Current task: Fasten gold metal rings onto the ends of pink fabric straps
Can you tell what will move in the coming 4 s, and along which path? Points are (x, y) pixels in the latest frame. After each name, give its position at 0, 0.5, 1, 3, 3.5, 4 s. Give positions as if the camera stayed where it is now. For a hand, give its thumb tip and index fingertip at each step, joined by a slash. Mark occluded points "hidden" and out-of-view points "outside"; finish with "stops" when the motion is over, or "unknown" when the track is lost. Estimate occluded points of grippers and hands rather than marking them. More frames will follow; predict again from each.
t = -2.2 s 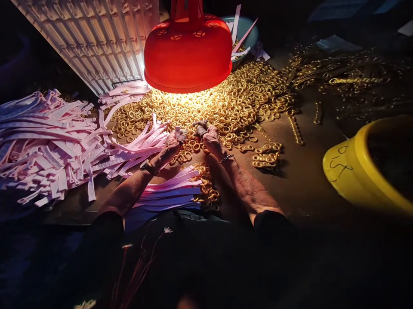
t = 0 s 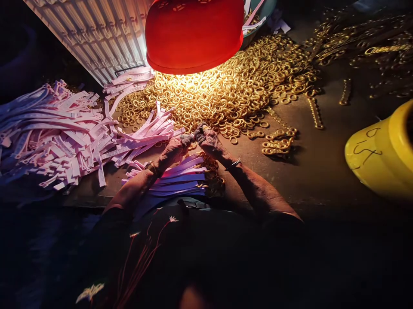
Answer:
pink fabric strap: (185, 142) (186, 134) (192, 162) hidden hidden hidden
gold metal ring: (196, 136) (195, 133) (199, 160) hidden hidden hidden
pink fabric strap: hidden hidden hidden hidden (161, 121) (140, 109)
left hand: (199, 134)/(189, 141) (196, 132)/(184, 141) (202, 164)/(191, 168) unknown
right hand: (190, 128)/(196, 131) (189, 137)/(195, 137) (189, 168)/(201, 164) (280, 132)/(275, 128) (198, 136)/(197, 134) (194, 139)/(193, 135)

